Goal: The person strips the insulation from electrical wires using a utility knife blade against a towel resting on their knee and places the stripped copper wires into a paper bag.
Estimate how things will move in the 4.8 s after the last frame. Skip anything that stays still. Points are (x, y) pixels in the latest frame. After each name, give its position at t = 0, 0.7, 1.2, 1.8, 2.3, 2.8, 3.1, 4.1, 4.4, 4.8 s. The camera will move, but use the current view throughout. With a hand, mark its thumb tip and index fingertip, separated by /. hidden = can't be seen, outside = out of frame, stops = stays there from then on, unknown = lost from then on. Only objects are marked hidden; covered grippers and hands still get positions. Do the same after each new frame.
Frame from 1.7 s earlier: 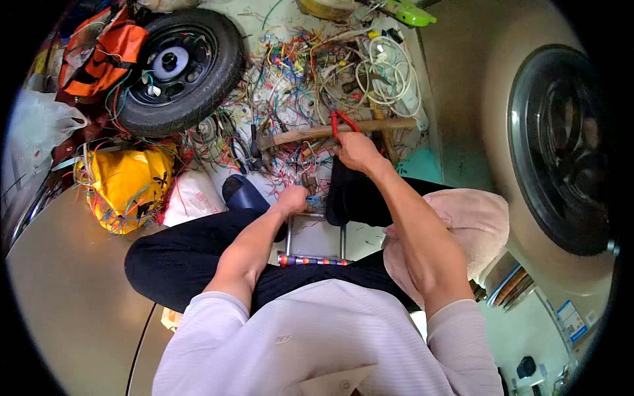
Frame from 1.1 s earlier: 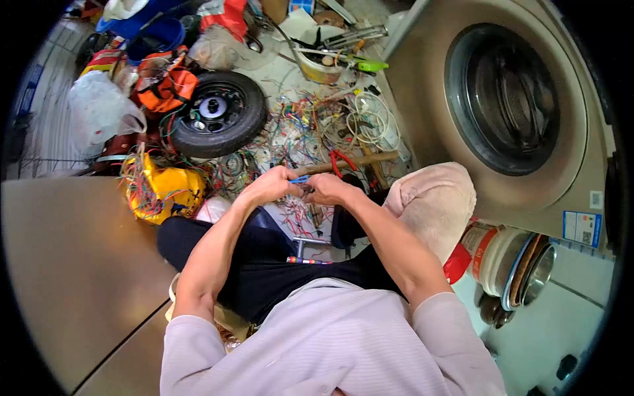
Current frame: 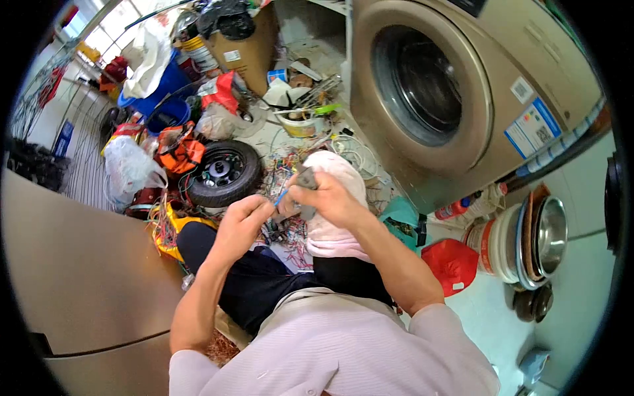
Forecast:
short blue insulated copper wire: (281, 196) (330, 273) (346, 189) (325, 193) (314, 183) (314, 179) (315, 177) (315, 179) (319, 178) (315, 188)
grey utility knife blade: (306, 181) (358, 270) (340, 205) (355, 168) (334, 181) (316, 193) stops
left hand: (271, 207)/(271, 218) (309, 280)/(305, 282) (320, 211)/(320, 211) (310, 218)/(315, 219) (303, 207)/(313, 214) (304, 193)/(314, 202) (308, 194)/(314, 204) (306, 204)/(302, 208) (305, 209)/(303, 207) (302, 212)/(305, 212)
right hand: (289, 194)/(289, 198) (360, 274)/(356, 270) (323, 211)/(323, 211) (333, 171)/(334, 182) (353, 161)/(354, 166) (322, 199)/(319, 183) stops

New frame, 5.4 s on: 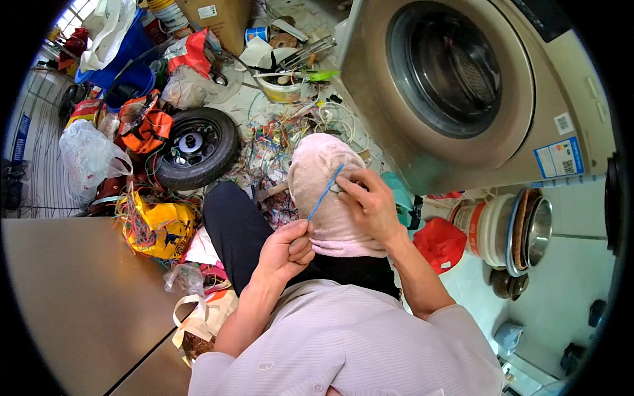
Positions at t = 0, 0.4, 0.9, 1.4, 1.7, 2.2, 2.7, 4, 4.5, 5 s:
short blue insulated copper wire: (324, 195) (317, 206) (287, 223) (325, 198) (328, 203) (346, 234) (335, 183) (349, 175) (341, 188) (333, 203)
grey utility knife blade: (337, 187) (337, 188) (339, 183) (339, 197) (348, 198) (345, 206) (390, 163) (341, 196) stops
left hand: (302, 220)/(309, 231) (301, 233)/(301, 232) (277, 242)/(284, 251) (317, 233)/(331, 235) (314, 239)/(323, 243) (283, 203)/(287, 181) (315, 207)/(318, 211) (329, 205)/(327, 202) (317, 216)/(320, 223) (312, 233)/(315, 237)
right hand: (343, 196)/(340, 181) (344, 197)/(341, 182) (347, 193)/(343, 176) (321, 209)/(321, 214) (324, 203)/(325, 211) (329, 224)/(325, 223) (382, 169)/(384, 157) (348, 207)/(347, 193) stops

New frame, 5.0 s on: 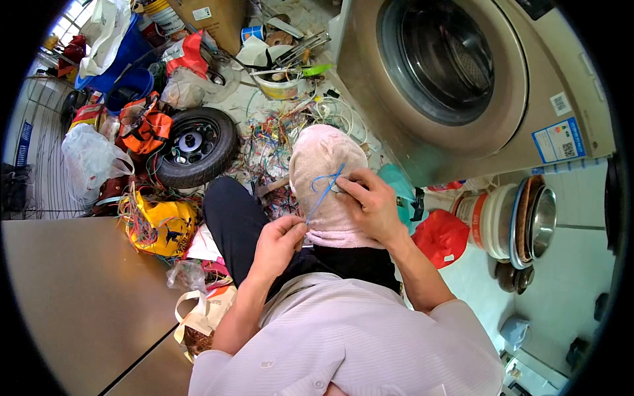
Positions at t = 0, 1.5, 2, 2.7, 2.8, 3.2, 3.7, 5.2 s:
short blue insulated copper wire: (325, 193) (334, 176) (337, 171) (329, 185) (328, 186) (309, 186) (309, 186) (304, 189)
grey utility knife blade: (337, 187) (350, 188) (334, 190) (336, 192) (337, 192) (356, 194) (328, 190) (328, 189)
left hand: (306, 224)/(309, 228) (316, 199)/(323, 209) (319, 192)/(323, 203) (307, 214)/(305, 217) (306, 216)/(309, 226) (294, 219)/(297, 232) (299, 226)/(307, 234) (292, 212)/(303, 216)
right hand: (342, 197)/(341, 182) (352, 194)/(351, 177) (343, 199)/(339, 185) (343, 201)/(339, 186) (343, 201)/(340, 186) (340, 206)/(335, 189) (304, 202)/(307, 209) (305, 192)/(306, 199)

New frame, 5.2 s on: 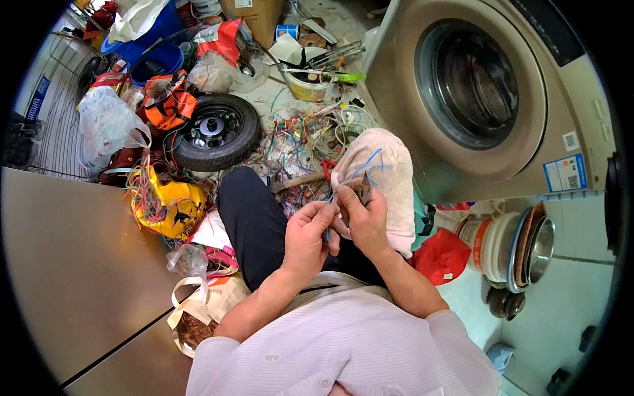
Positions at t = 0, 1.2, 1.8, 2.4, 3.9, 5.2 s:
short blue insulated copper wire: (343, 185) (330, 179) (292, 188) (184, 239) hidden hidden
grey utility knife blade: (365, 189) (382, 182) (346, 196) (324, 228) (344, 115) (367, 113)
left hand: (330, 205)/(339, 211) (268, 181)/(272, 185) (263, 189)/(267, 195) (159, 249)/(163, 255) (180, 328)/(172, 322) (265, 157)/(263, 157)
right hand: (342, 189)/(342, 195) (364, 188)/(363, 189) (321, 200)/(320, 187) (299, 238)/(305, 240) (323, 118)/(324, 111) (359, 113)/(359, 106)

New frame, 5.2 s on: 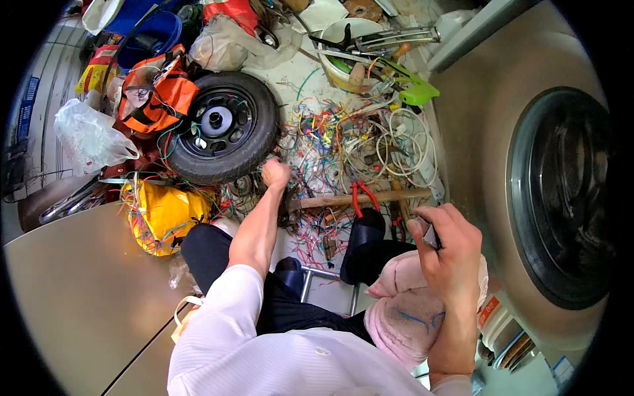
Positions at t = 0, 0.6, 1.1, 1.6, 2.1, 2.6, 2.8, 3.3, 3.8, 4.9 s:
grey utility knife blade: (430, 235) (406, 242) (392, 229) (363, 227) (412, 346) (429, 389) (425, 387) outside (380, 395) (380, 311)
short grey insulated wire: hidden hidden (289, 185) (311, 250) (358, 348) (356, 361) (352, 353) (350, 394) (355, 356) (383, 298)
left hand: (282, 165)/(280, 162) (296, 169)/(290, 170) (291, 170)/(294, 173) (308, 248)/(310, 252) (331, 359)/(329, 355) (309, 345)/(304, 344) (310, 336)/(306, 333) (320, 361)/(334, 350) (344, 339)/(345, 331) (365, 304)/(365, 315)
right hand: (417, 224)/(422, 214) (392, 235)/(398, 222) (379, 230)/(385, 219) (332, 237)/(342, 227) (376, 344)/(368, 337) (410, 387)/(419, 376) (404, 381)/(406, 377) (410, 392)/(409, 390) (377, 377)/(368, 386) (382, 320)/(388, 307)

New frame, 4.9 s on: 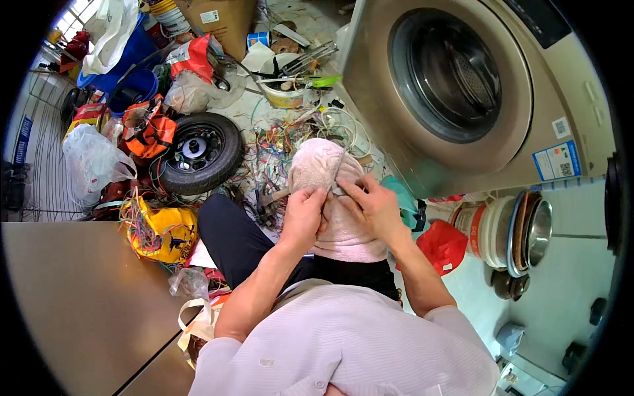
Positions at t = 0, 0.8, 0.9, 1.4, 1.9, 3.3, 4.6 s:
grey utility knife blade: (338, 189) (339, 190) (338, 191) (342, 189) (370, 195) (349, 196) (352, 184)
short grey insulated wire: (334, 175) (336, 177) (333, 186) (319, 215) (300, 223) (314, 208) (317, 204)
left hand: (323, 185)/(330, 199) (318, 199)/(323, 210) (316, 203)/(321, 215) (300, 235)/(298, 248) (282, 242)/(287, 254) (307, 218)/(309, 214) (301, 208)/(311, 214)
right hand: (345, 200)/(341, 182) (344, 200)/(340, 182) (345, 200)/(341, 183) (347, 198)/(344, 182) (353, 199)/(354, 179) (325, 199)/(327, 206) (330, 189)/(327, 197)

